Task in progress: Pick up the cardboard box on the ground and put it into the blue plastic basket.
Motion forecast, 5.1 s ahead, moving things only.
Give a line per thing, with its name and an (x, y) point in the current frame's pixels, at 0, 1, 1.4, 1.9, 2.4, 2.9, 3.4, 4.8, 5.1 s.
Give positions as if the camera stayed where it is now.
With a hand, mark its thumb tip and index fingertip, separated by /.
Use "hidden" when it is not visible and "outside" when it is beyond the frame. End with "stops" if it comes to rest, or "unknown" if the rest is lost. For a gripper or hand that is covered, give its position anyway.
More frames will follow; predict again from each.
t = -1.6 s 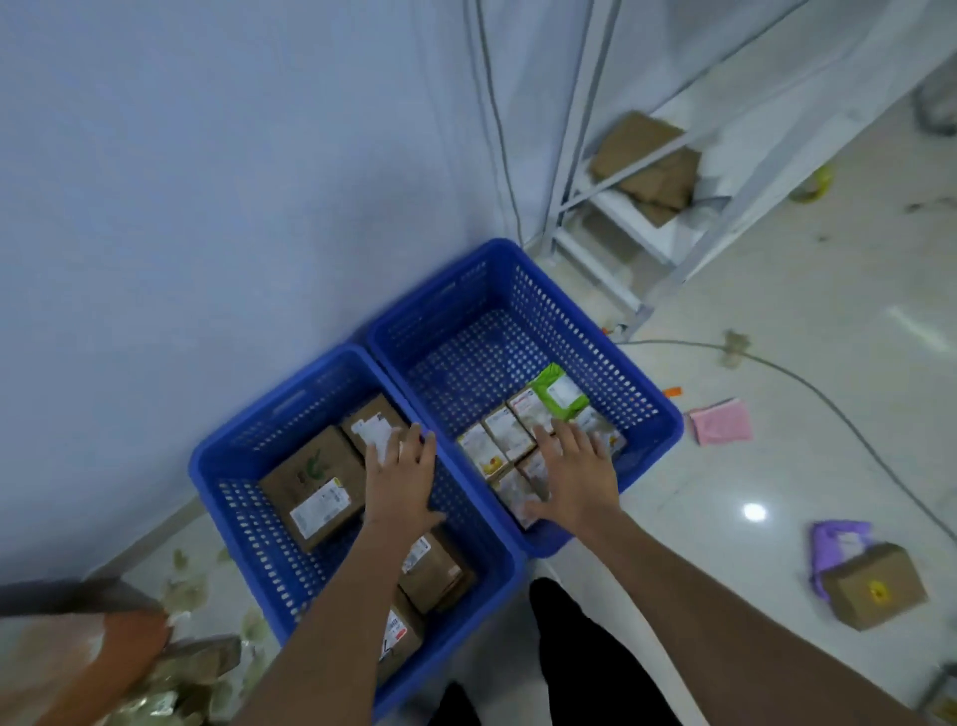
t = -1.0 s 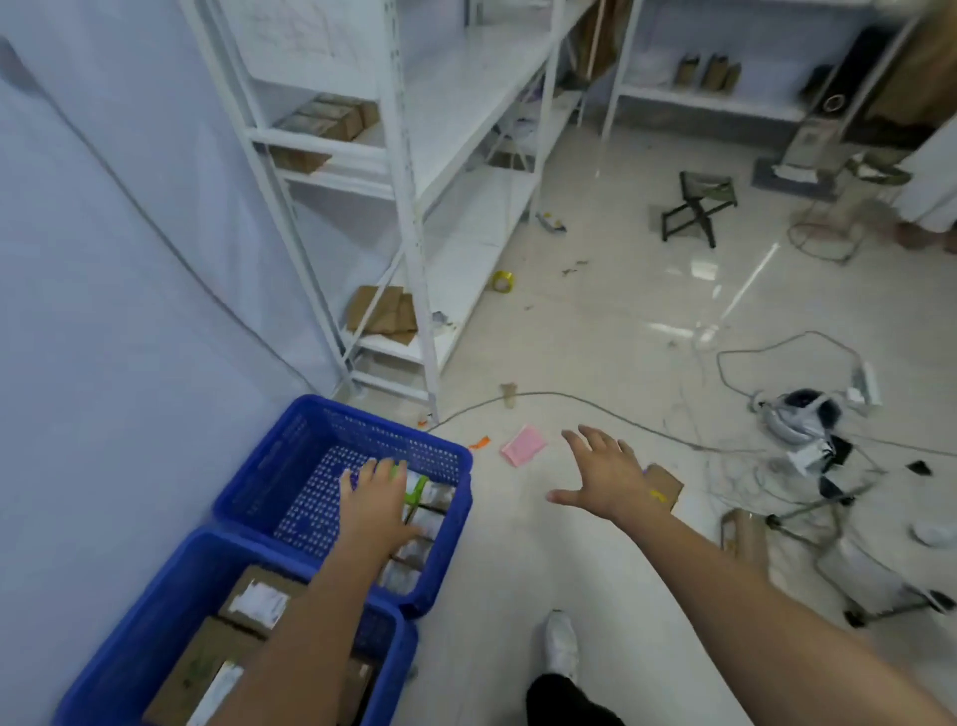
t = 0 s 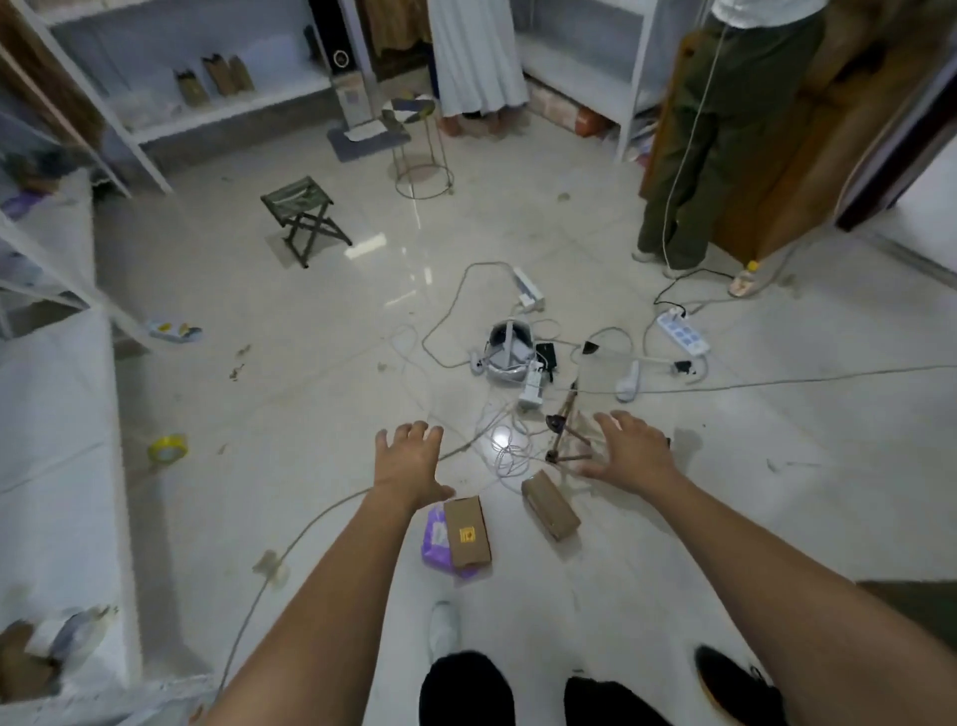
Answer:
long cardboard box with yellow sticker on its white label: (550, 506) (550, 506) (552, 507) (539, 536) (535, 546) (532, 536) (520, 438) outside outside
left hand: (454, 487)/(437, 426) (532, 486)/(538, 457) (537, 488)/(533, 464) (520, 521)/(515, 501) (512, 550)/(530, 510) (503, 532)/(524, 500) (492, 446)/(502, 401) unknown
right hand: (570, 469)/(595, 419) (577, 515)/(607, 511) (560, 530)/(586, 531) (557, 541)/(567, 543) (535, 572)/(556, 529) (546, 562)/(552, 513) (544, 455)/(533, 398) unknown

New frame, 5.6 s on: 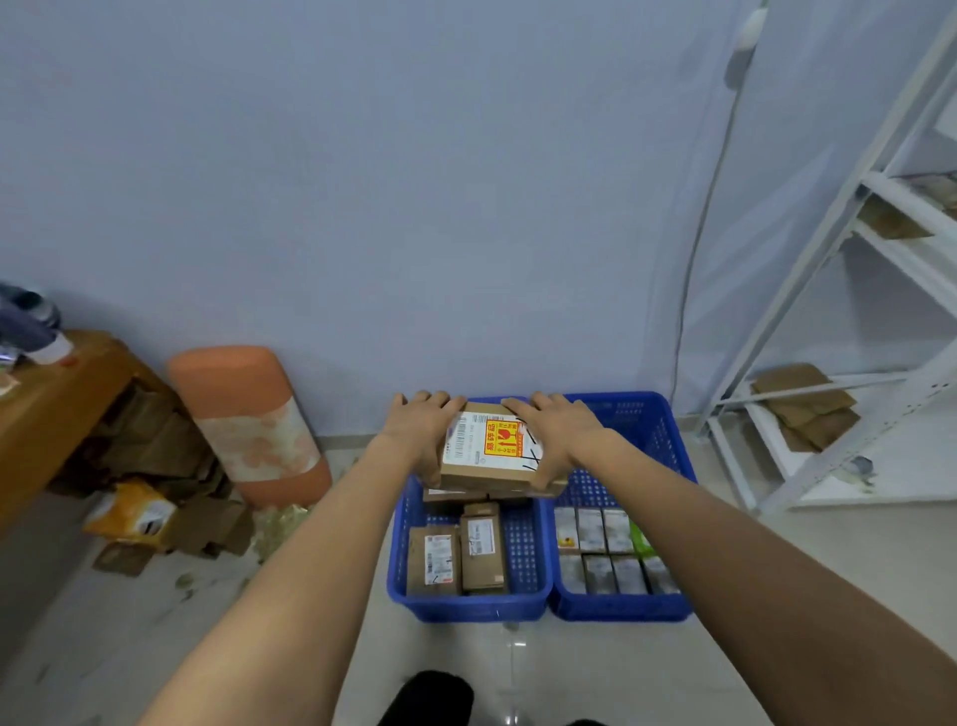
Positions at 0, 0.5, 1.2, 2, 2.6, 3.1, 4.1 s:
long cardboard box with yellow sticker on its white label: (493, 448) (457, 433) (506, 526) (523, 553) (522, 559) (527, 543) hidden
left hand: (442, 477)/(464, 393) (427, 435)/(460, 393) (460, 506)/(502, 497) (512, 523)/(524, 515) (502, 538)/(526, 520) (500, 529)/(517, 509) (690, 654)/(747, 625)
right hand: (530, 488)/(505, 396) (466, 469)/(488, 408) (497, 546)/(537, 531) (504, 578)/(542, 578) (503, 588)/(542, 588) (500, 559)/(537, 564) outside

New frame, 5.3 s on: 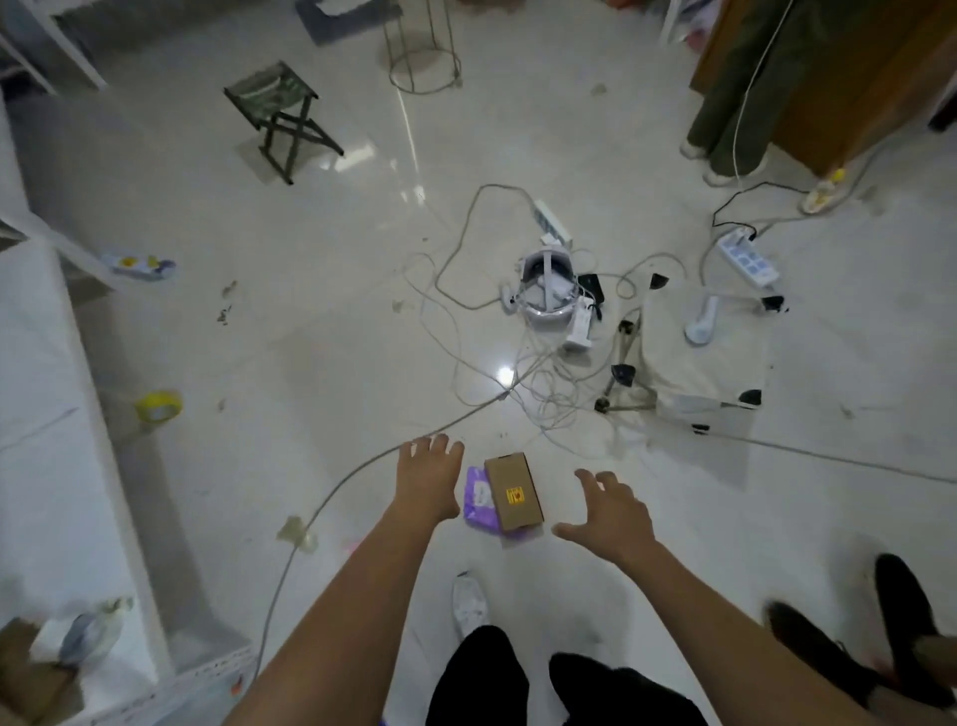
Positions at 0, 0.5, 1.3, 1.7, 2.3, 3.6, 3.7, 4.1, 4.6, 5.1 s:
cardboard box with yellow sticker beside its barcode label: (513, 493) (513, 493) (523, 507) (518, 515) (518, 512) (400, 520) (346, 612) outside hidden hidden
left hand: (456, 502)/(457, 443) (498, 488)/(492, 453) (501, 488)/(490, 487) (492, 491)/(484, 502) (491, 524)/(505, 486) (377, 617)/(326, 498) (340, 711)/(261, 584) outside unknown
right hand: (550, 523)/(579, 470) (532, 507)/(555, 493) (545, 519)/(549, 522) (560, 500)/(552, 529) (536, 544)/(534, 492) (482, 522)/(400, 444) (453, 574)/(346, 501) outside unknown

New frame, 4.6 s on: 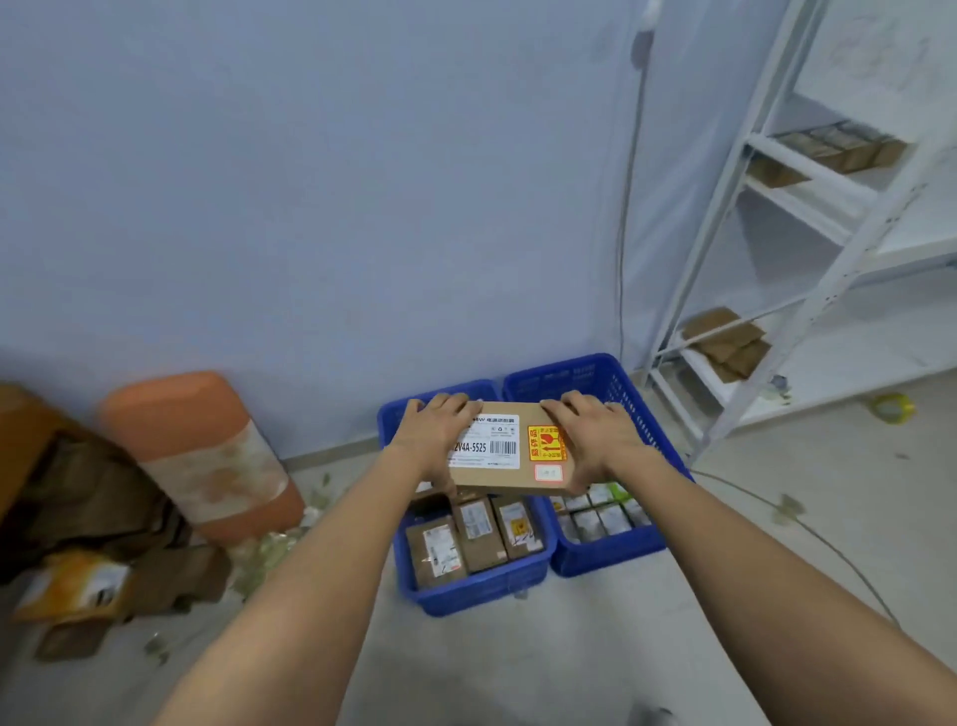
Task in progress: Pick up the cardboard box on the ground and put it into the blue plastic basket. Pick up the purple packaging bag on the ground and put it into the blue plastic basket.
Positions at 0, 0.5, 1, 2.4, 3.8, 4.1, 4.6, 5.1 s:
cardboard box with yellow sticker beside its barcode label: (505, 446) (417, 437) (441, 423) (478, 528) stops
left hand: (457, 489)/(478, 396) (380, 489)/(395, 400) (400, 458)/(422, 397) (449, 516)/(479, 515) (545, 423)/(556, 375) (607, 465)/(624, 421) outside outside
right hand: (562, 492)/(544, 397) (478, 473)/(456, 392) (480, 456)/(471, 401) (469, 559)/(507, 529) (618, 462)/(660, 414) (707, 546)/(773, 512) outside outside

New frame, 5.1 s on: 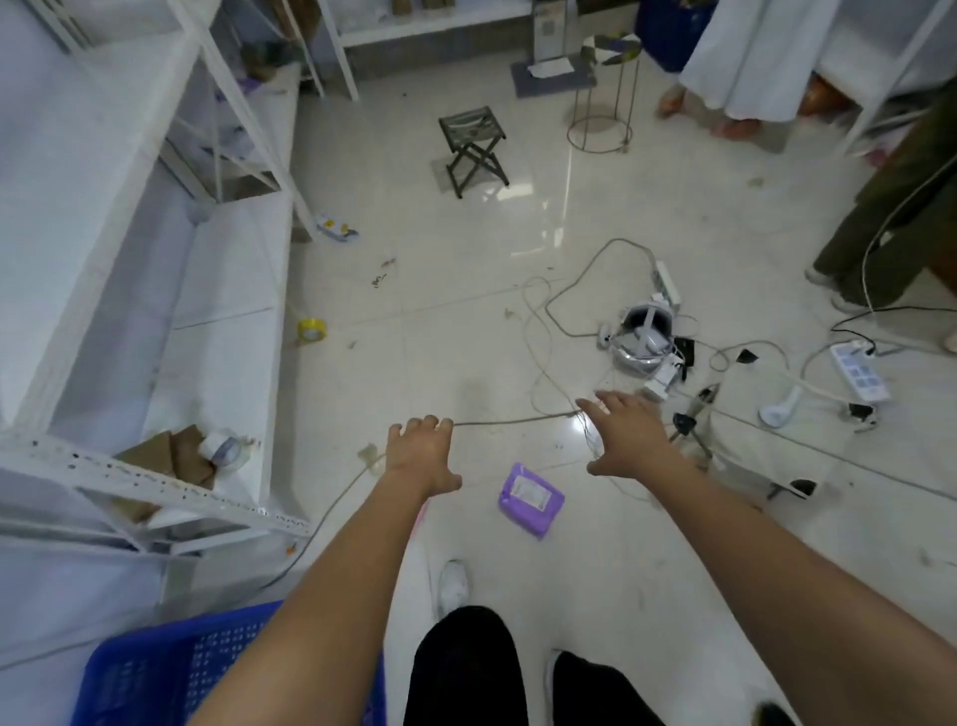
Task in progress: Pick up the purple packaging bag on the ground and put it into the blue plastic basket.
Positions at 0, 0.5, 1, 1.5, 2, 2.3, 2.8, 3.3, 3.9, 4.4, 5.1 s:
purple packaging bag: (531, 500) (531, 500) (531, 500) (531, 498) (522, 523) (535, 469) (478, 413) (327, 561) outside (164, 693) (239, 668)
left hand: (460, 475)/(447, 421) (496, 439)/(498, 401) (509, 475)/(524, 443) (513, 507)/(532, 474) (509, 517)/(522, 496) (516, 473)/(526, 445) (467, 422)/(460, 384) (315, 605)/(265, 558) outside outside outside
right hand: (590, 468)/(582, 397) (555, 481)/(570, 430) (533, 524)/(553, 494) (525, 518)/(540, 484) (526, 540)/(535, 509) (540, 493)/(546, 458) (484, 437)/(478, 388) (335, 599)/(301, 543) outside outside/(106, 679) (204, 707)/(202, 658)

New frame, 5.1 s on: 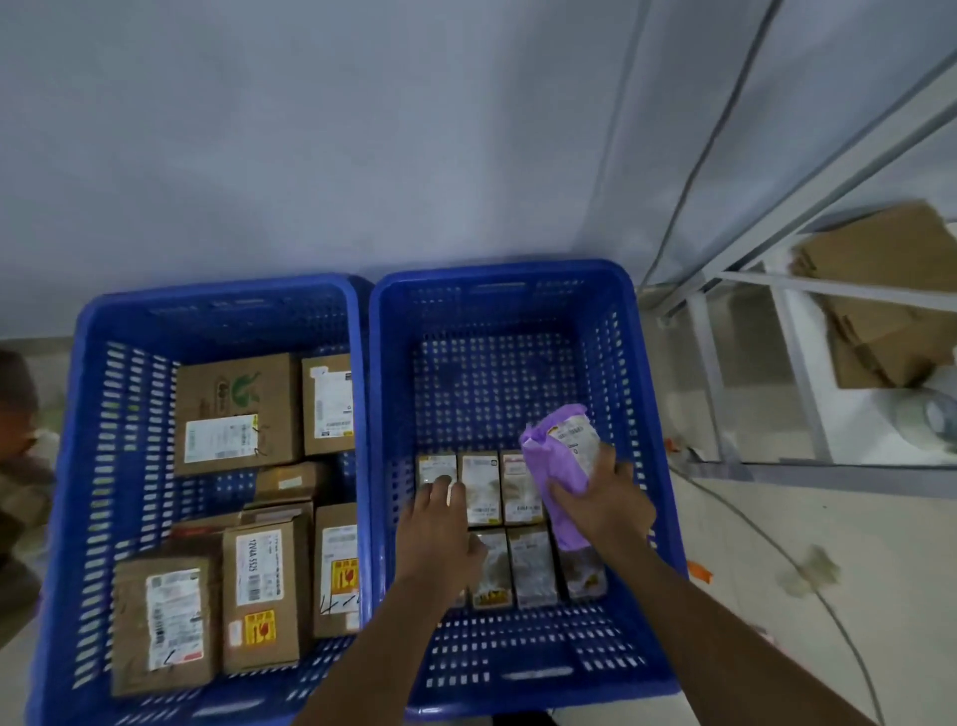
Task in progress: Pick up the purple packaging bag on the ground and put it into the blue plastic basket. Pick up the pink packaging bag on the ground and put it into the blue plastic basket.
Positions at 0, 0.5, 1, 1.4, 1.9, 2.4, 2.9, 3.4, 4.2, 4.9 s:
purple packaging bag: (565, 467) (555, 400) (548, 403) (548, 403) (548, 403) (548, 403) (548, 403) (548, 403) hidden hidden
pink packaging bag: (729, 650) (729, 650) (729, 650) (729, 650) (729, 650) (729, 650) (729, 650) (729, 650) (721, 707) outside
left hand: (479, 526)/(463, 475) (492, 538)/(478, 496) (469, 564)/(452, 510) (498, 676)/(486, 556) outside outside outside outside/(831, 719) outside/(643, 687) outside/(663, 712)
right hand: (549, 479)/(605, 447) (543, 419)/(600, 399) (552, 520)/(604, 487) (695, 722)/(790, 639) unknown

